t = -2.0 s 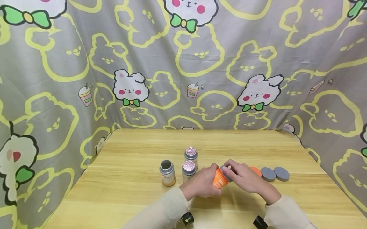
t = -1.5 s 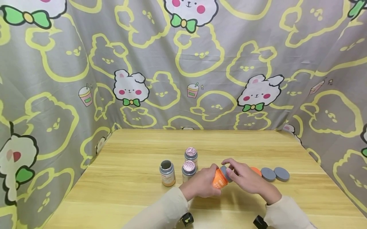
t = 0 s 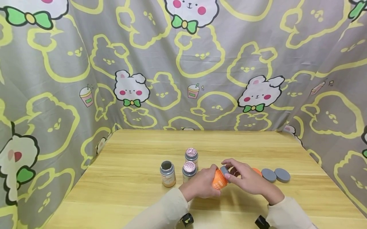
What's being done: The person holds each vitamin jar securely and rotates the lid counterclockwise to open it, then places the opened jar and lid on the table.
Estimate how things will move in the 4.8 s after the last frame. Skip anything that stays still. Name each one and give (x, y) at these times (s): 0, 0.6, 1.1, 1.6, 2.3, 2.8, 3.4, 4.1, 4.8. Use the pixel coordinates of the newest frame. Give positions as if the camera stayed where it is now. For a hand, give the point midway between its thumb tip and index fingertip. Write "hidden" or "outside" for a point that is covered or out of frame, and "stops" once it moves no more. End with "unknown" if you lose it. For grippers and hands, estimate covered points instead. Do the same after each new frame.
gray jar lid: (225, 172) (226, 173) (226, 173) (226, 173) (226, 171) (226, 171) (227, 171) (230, 169) (257, 162)
right hand: (224, 171) (225, 171) (226, 171) (226, 171) (225, 170) (224, 171) (224, 172) (228, 170) (255, 161)

